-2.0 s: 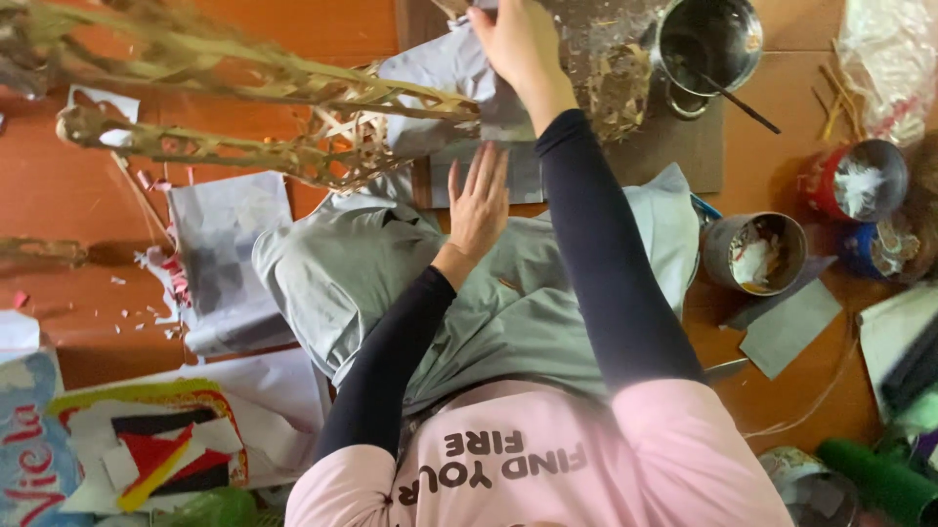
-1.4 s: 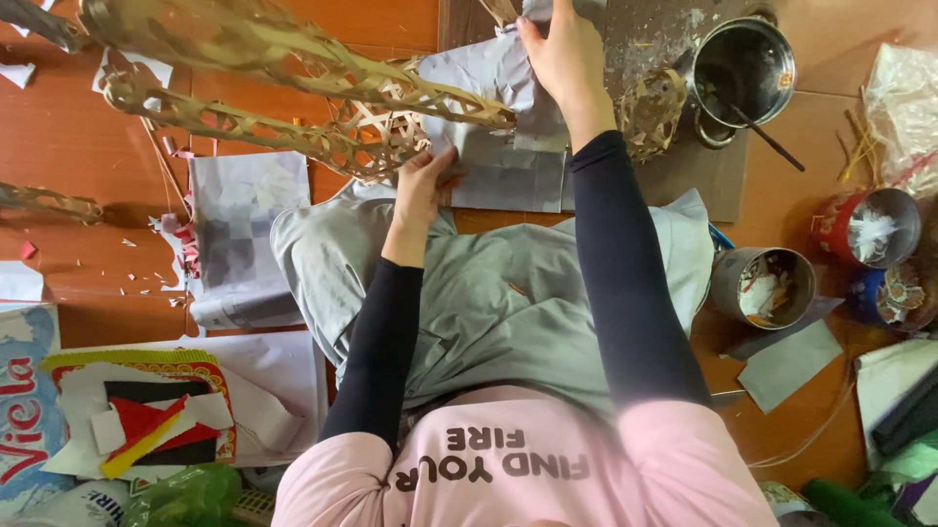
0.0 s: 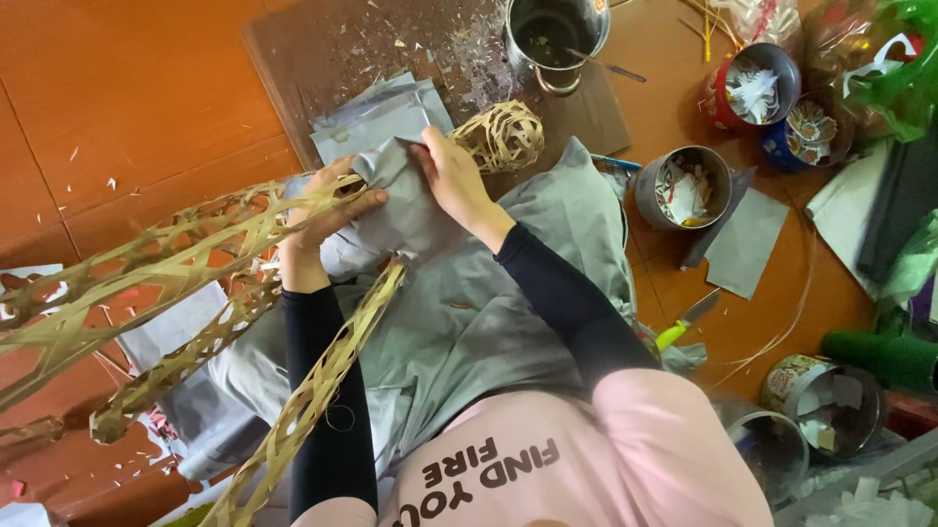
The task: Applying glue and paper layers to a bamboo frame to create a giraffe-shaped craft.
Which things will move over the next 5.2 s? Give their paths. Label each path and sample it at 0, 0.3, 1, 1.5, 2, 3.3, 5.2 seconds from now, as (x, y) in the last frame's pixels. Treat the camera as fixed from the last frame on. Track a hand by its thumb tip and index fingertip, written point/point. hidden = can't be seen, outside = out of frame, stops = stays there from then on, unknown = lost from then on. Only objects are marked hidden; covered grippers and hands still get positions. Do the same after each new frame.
woven bamboo giraffe frame: (315, 234) (319, 234) (315, 236) (314, 242) (242, 217) (180, 305) hidden
grey paper sheet: (399, 202) (398, 205) (394, 229) (392, 221) (266, 207) (96, 410) hidden
left hand: (388, 198)/(377, 160) (392, 187)/(369, 175) (388, 188)/(341, 123) (380, 182)/(375, 151) (231, 131)/(237, 109) (94, 254)/(124, 183) unknown
right hand: (415, 149)/(430, 152) (419, 149)/(426, 127) (380, 206)/(369, 153) (387, 124)/(363, 128) (426, 170)/(418, 129) (352, 222)/(341, 215) (372, 143)/(348, 142)

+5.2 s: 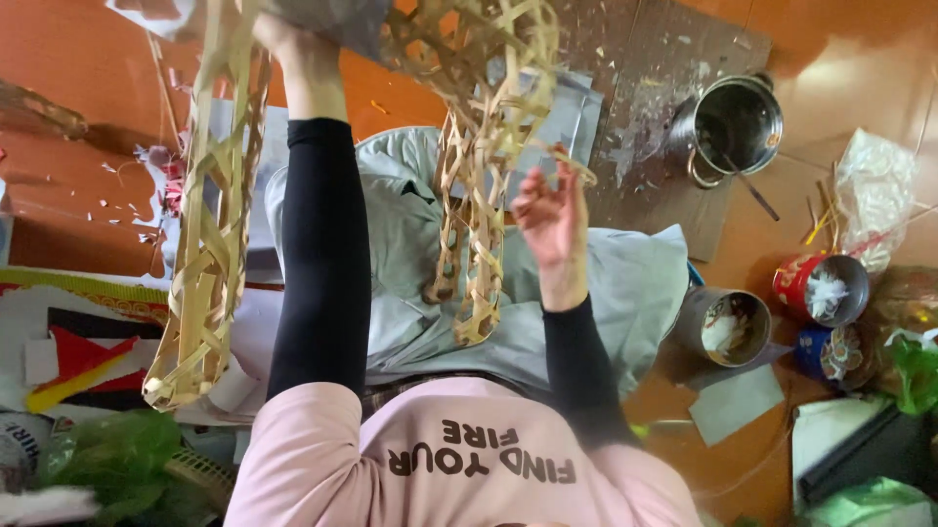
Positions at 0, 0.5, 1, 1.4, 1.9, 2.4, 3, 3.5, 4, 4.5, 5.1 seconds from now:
woven bamboo giraffe frame: hidden (474, 105) (484, 79) (452, 74) (445, 40) (475, 84) (494, 93) (485, 98) stops
long thin glue brush: (749, 186) (749, 186) (749, 186) (772, 206) (754, 195) (715, 205) (539, 71) (513, 44) (542, 77) (549, 40) (548, 37)
grey paper sheet: hidden (410, 54) (445, 26) (446, 38) (446, 38) (446, 38) (421, 24) (418, 12) (425, 23) (421, 22) (412, 34)
bent bamboo strip scrap: (564, 158) (776, 249) hidden hidden hidden hidden hidden hidden hidden hidden hidden
right hand: (576, 168)/(556, 150) (766, 287)/(767, 299) (758, 280)/(785, 263) (761, 238)/(769, 222) (748, 236)/(754, 224) (707, 241)/(696, 236) (582, 96)/(582, 87) (536, 58)/(533, 50) (579, 99)/(576, 89) stops

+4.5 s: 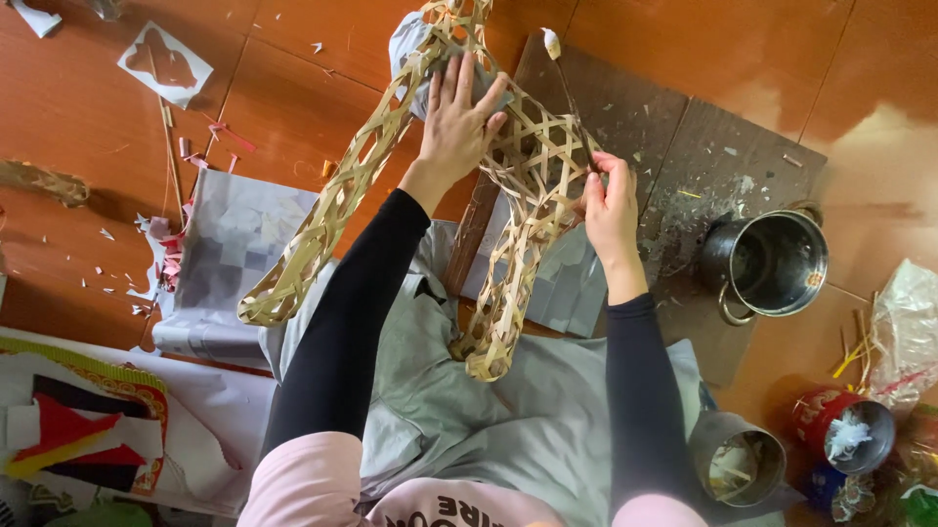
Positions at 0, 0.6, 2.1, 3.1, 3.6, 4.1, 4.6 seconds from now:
woven bamboo giraffe frame: (498, 135) (504, 130) (508, 65) (329, 112) stops
long thin glue brush: (573, 108) (572, 106) (760, 318) (760, 318) (787, 295) (740, 299) (691, 278)
grey paper sheet: (440, 70) (430, 73) outside stops
grey paper sheet: (560, 275) (560, 275) (560, 275) (567, 249) (591, 264) (580, 248) (561, 228)
left hand: (504, 110)/(505, 73) (497, 85)/(486, 50) (373, 158)/(415, 167) (478, 248)/(468, 243) (501, 252)/(497, 239) (496, 242)/(497, 232) (498, 247)/(496, 231)
right hand: (595, 173)/(597, 159) (591, 172)/(592, 160) (682, 345)/(687, 341) (672, 347)/(670, 346) (762, 317)/(781, 305) (716, 328)/(705, 332) (695, 324)/(694, 304)

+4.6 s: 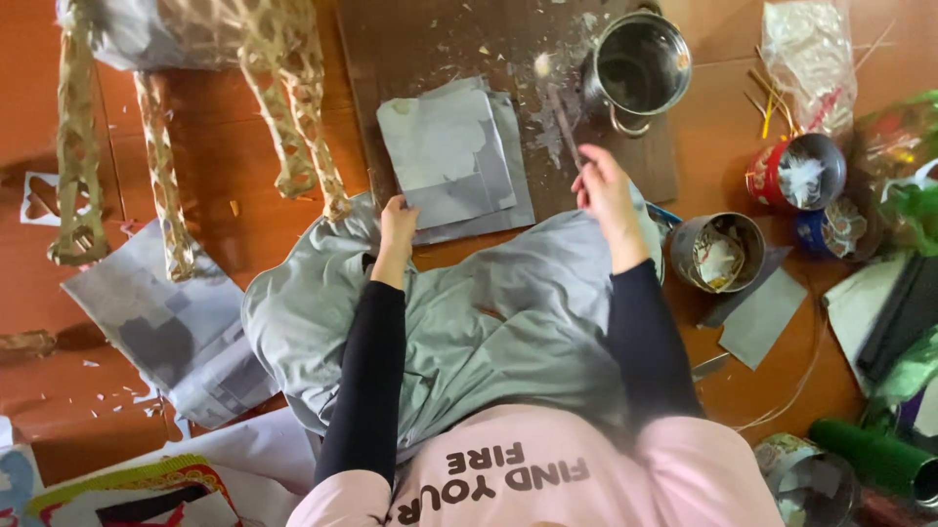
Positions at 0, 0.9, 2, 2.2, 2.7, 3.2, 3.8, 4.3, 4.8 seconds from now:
woven bamboo giraffe frame: (198, 29) (198, 29) (198, 29) (198, 29) (198, 29) (198, 29) (198, 29) (198, 29) (243, 110)
long thin glue brush: (564, 129) (440, 238) (469, 134) (493, 134) (505, 150) (426, 216) (633, 86) (662, 91) (662, 91)
grey paper sheet: (444, 154) (440, 155) (434, 151) (437, 154) (432, 154) (429, 150) (429, 149) (410, 128) (483, 220)
left hand: (418, 206)/(412, 196) (412, 199)/(418, 203) (409, 205)/(414, 201) (412, 204)/(418, 202) (408, 205)/(415, 206) (404, 196)/(410, 193) (416, 193)/(425, 195) (353, 183)/(366, 177) (298, 162)/(313, 156)
right hand: (590, 163)/(581, 149) (483, 273)/(465, 247) (479, 160)/(468, 145) (516, 161)/(510, 150) (527, 178)/(520, 174) (457, 239)/(451, 229) (637, 123)/(644, 105) (470, 153)/(454, 142) (526, 237)/(492, 230)

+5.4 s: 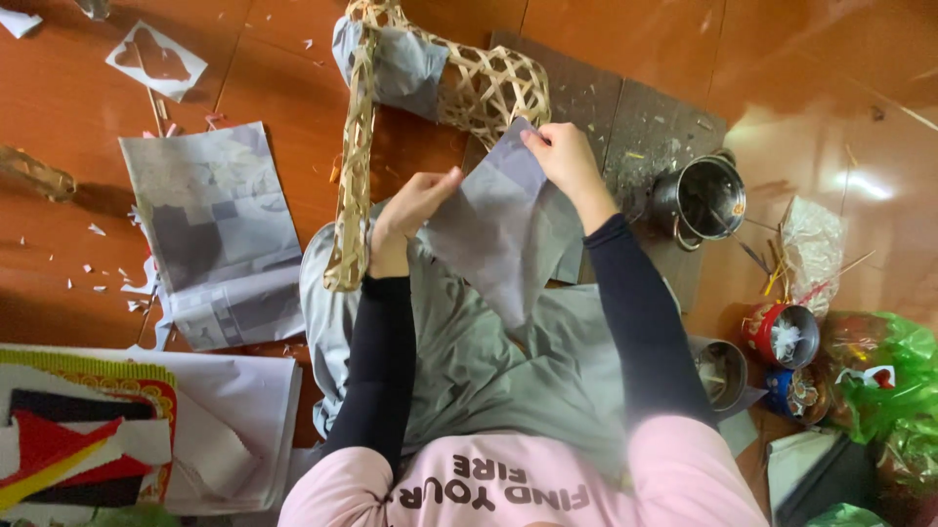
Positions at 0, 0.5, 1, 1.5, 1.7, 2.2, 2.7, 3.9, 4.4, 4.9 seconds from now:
grey paper sheet: (501, 220) (505, 186) (504, 182) (495, 162) (490, 166) (497, 155) (511, 163) (506, 176) (506, 175) (508, 167)
left hand: (458, 174)/(465, 190) (458, 170)/(447, 175) (458, 168)/(447, 176) (457, 171)/(449, 182) (452, 169)/(442, 179) (497, 159)/(486, 131) (521, 166)/(498, 129) (510, 163)/(514, 156) (510, 165)/(512, 160) (489, 156)/(516, 175)
right hand: (523, 134)/(542, 152) (537, 91)/(550, 105) (537, 84)/(547, 103) (492, 133)/(533, 106) (497, 134)/(544, 108) (491, 148)/(544, 125) (526, 173)/(518, 162) (533, 192)/(535, 188) (559, 188)/(549, 193) (518, 166)/(511, 167)

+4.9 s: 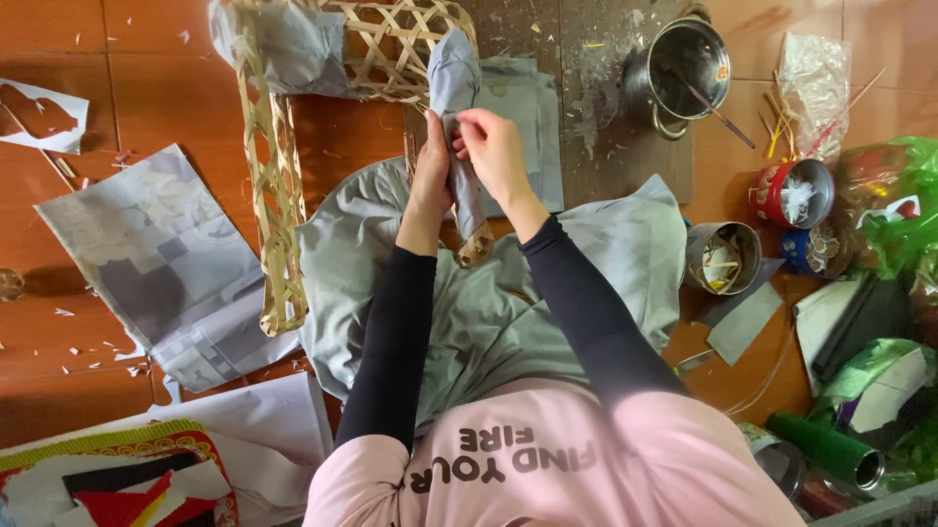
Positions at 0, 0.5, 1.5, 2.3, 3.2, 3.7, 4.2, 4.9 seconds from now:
woven bamboo giraffe frame: (355, 56) (362, 53) outside outside stops
long thin glue brush: (718, 114) (718, 114) (718, 114) (718, 114) (670, 118) (604, 125) (438, 118) (516, 212)
grey paper sheet: (456, 117) (460, 107) (341, 44) stops
grey paper sheet: (520, 117) (520, 117) (487, 137) (482, 123) (488, 117) (480, 126) (474, 127) (473, 134)
left hand: (429, 112)/(466, 125) (427, 117)/(466, 114) (323, 46)/(294, 17) (436, 180)/(419, 176) (432, 171)/(426, 167) (438, 175)/(440, 167) (435, 174)/(437, 181) (432, 173)/(434, 174)
right hand: (460, 120)/(454, 122) (447, 123)/(447, 120) (467, 210)/(482, 169) (527, 147)/(555, 107) (669, 153)/(676, 137) (619, 172)/(617, 147) (470, 167)/(454, 134) (551, 249)/(537, 221)

